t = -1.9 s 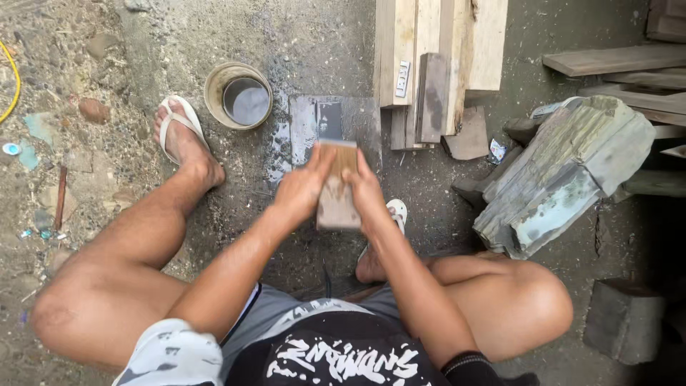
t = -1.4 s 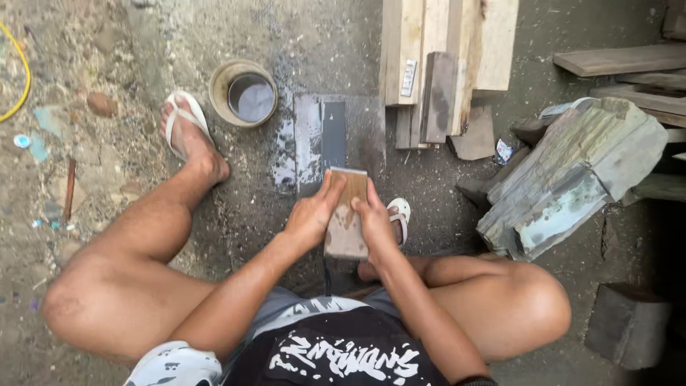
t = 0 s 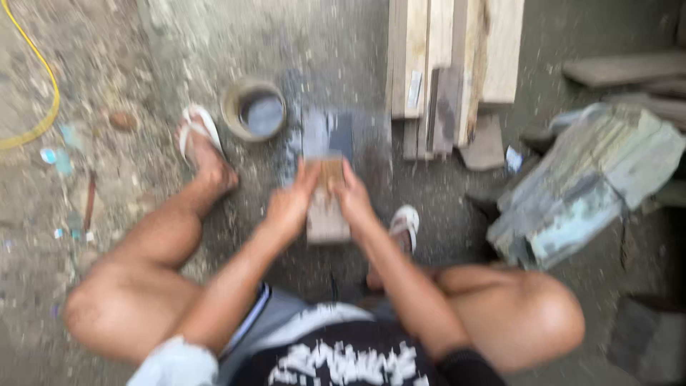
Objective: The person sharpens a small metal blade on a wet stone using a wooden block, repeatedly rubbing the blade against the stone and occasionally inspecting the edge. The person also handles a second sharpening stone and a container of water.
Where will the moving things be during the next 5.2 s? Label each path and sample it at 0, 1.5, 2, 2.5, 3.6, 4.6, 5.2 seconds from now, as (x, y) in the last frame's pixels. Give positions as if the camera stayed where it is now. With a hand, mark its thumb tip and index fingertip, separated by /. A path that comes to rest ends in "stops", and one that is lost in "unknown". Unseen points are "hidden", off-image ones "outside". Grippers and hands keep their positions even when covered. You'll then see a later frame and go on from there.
wooden block with metal blade: (327, 199) (339, 198) (353, 224) (353, 233) (351, 174) (335, 222) (340, 202)
left hand: (300, 202)/(316, 167) (314, 198)/(329, 166) (331, 211)/(346, 179) (332, 212)/(346, 181) (330, 182)/(346, 150) (307, 207)/(322, 172) (316, 199)/(328, 168)
right hand: (331, 187)/(344, 160) (346, 187)/(358, 164) (358, 198)/(369, 175) (361, 204)/(374, 182) (360, 176)/(370, 154) (339, 191)/(350, 165) (342, 182)/(354, 156)

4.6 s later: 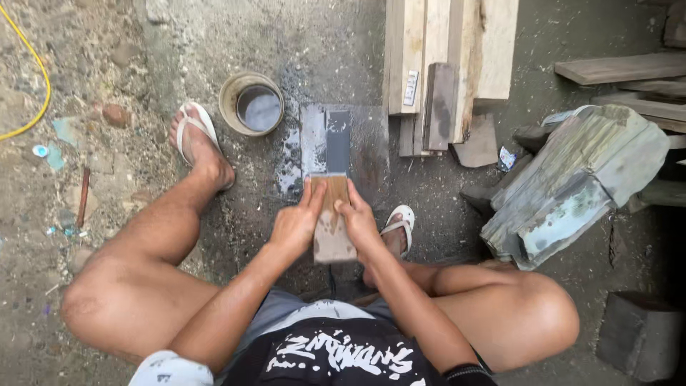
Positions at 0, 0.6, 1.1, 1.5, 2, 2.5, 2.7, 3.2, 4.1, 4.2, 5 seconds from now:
wooden block with metal blade: (332, 218) (337, 198) (348, 191) (356, 208) (353, 181) (338, 168) (338, 214) (335, 227) (349, 223) (347, 179) (346, 210)
left hand: (305, 202)/(319, 167) (314, 195)/(325, 164) (327, 189)/(337, 160) (334, 197)/(346, 168) (333, 183)/(345, 154) (318, 175)/(328, 145) (314, 206)/(324, 172) (311, 211)/(323, 177) (327, 200)/(340, 171) (330, 179)/(342, 151) (325, 199)/(338, 166)
right hand: (336, 187)/(347, 161) (340, 177)/(351, 152) (355, 188)/(365, 162) (361, 193)/(372, 168) (359, 179)/(370, 154) (346, 174)/(357, 151) (343, 189)/(353, 166) (339, 193)/(349, 168) (353, 191)/(365, 170) (353, 175)/(364, 154) (354, 189)/(367, 164)

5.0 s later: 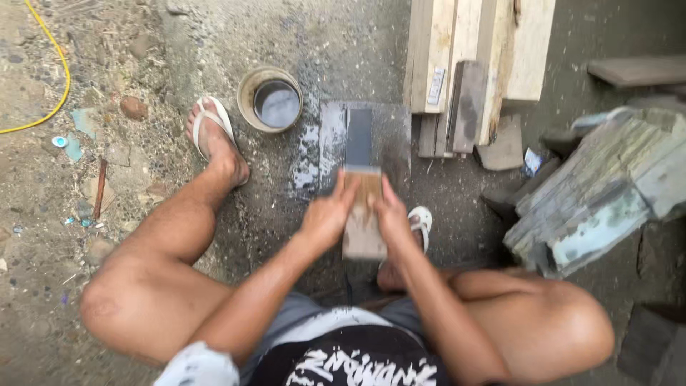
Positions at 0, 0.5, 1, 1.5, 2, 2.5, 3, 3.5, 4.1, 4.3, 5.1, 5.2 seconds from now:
wooden block with metal blade: (363, 212) (348, 175) (342, 164) (345, 189) (358, 219) (368, 226) (368, 184) (374, 162) (408, 230) (407, 233) (392, 195) (392, 194)
left hand: (342, 200)/(357, 166) (327, 178)/(344, 148) (322, 179)/(337, 147) (322, 190)/(337, 158) (332, 200)/(349, 166) (343, 204)/(359, 174) (356, 181)/(371, 155) (358, 157)/(375, 129) (373, 170)/(371, 159) (388, 191)/(380, 179) (371, 171)/(363, 170) (373, 171)/(364, 171)
right hand: (373, 190)/(387, 165) (354, 176)/(365, 151) (349, 169)/(362, 145) (354, 183)/(366, 159) (366, 194)/(375, 170) (375, 198)/(388, 175) (377, 185)/(384, 163) (385, 161)/(396, 139) (419, 229)/(434, 175) (420, 232)/(431, 177) (374, 225)/(411, 162) (375, 220)/(409, 162)

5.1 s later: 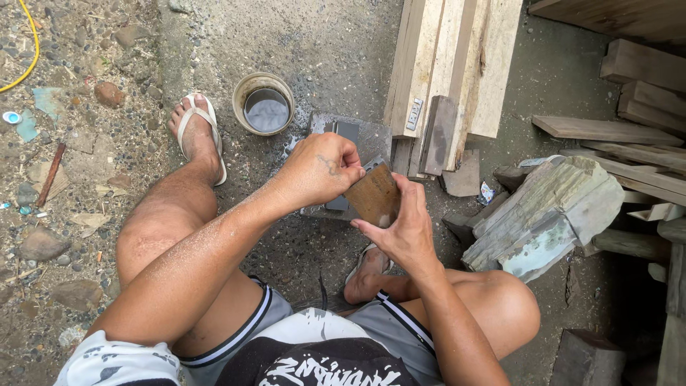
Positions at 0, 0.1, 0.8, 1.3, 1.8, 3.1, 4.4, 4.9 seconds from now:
wooden block with metal blade: (376, 198) (376, 197) (369, 225) (367, 228) (374, 232) (371, 229) (367, 236) (355, 249)
left hand: (361, 174)/(353, 173) (363, 173)/(354, 173) (376, 188)/(379, 180) (383, 209)/(392, 199) (395, 214)/(388, 214) (406, 259)/(389, 214) (378, 221)/(376, 220) (360, 173)/(367, 158)
right hand: (356, 226)/(395, 171) (357, 222)/(392, 172) (388, 256)/(364, 209) (381, 257)/(362, 213) (370, 260)/(360, 210) (368, 259)/(357, 216) (354, 263)/(347, 211) (349, 234)/(365, 218)

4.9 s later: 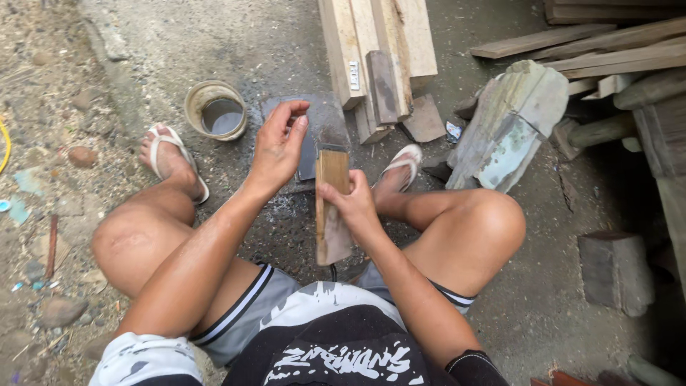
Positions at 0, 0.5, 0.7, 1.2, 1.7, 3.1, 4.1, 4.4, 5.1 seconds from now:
wooden block with metal blade: (333, 204) (324, 204) (326, 207) (318, 177) (316, 169) (316, 165) (320, 180) (313, 159) (314, 206)
left hand: (305, 124)/(308, 111) (297, 203)/(302, 173) (299, 199)/(301, 173) (296, 178)/(295, 149) (298, 173)/(294, 147) (297, 172)/(295, 142) (301, 175)/(298, 147) (293, 158)/(291, 132) (287, 186)/(284, 156)
right hand: (320, 189)/(334, 175) (325, 187)/(333, 170) (327, 191)/(334, 177) (324, 170)/(332, 154) (324, 171)/(330, 155) (323, 159)/(332, 143) (322, 165)/(330, 148) (317, 153)/(324, 138) (310, 176)/(317, 156)

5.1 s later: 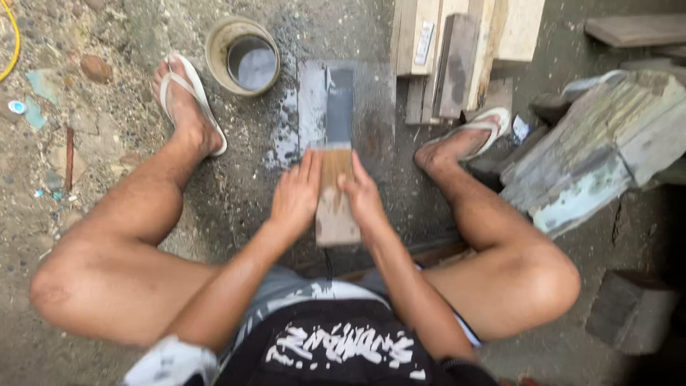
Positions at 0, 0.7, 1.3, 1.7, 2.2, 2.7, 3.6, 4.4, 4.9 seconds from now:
wooden block with metal blade: (337, 196) (325, 136) (343, 193) (350, 177) (354, 198) (349, 202) (347, 208) (351, 190) (347, 202)
left hand: (311, 169)/(314, 133) (301, 140)/(304, 110) (317, 168)/(319, 134) (325, 159)/(328, 126) (331, 169)/(335, 136) (326, 176)/(328, 144) (326, 179)/(332, 143) (327, 167)/(333, 133) (323, 172)/(327, 137)
right hand: (339, 161)/(353, 134) (332, 141)/(348, 118) (346, 162)/(360, 136) (355, 155)/(370, 129) (359, 163)/(373, 139) (352, 161)/(366, 135) (354, 172)/(368, 145) (358, 167)/(371, 142) (352, 164)/(366, 139)

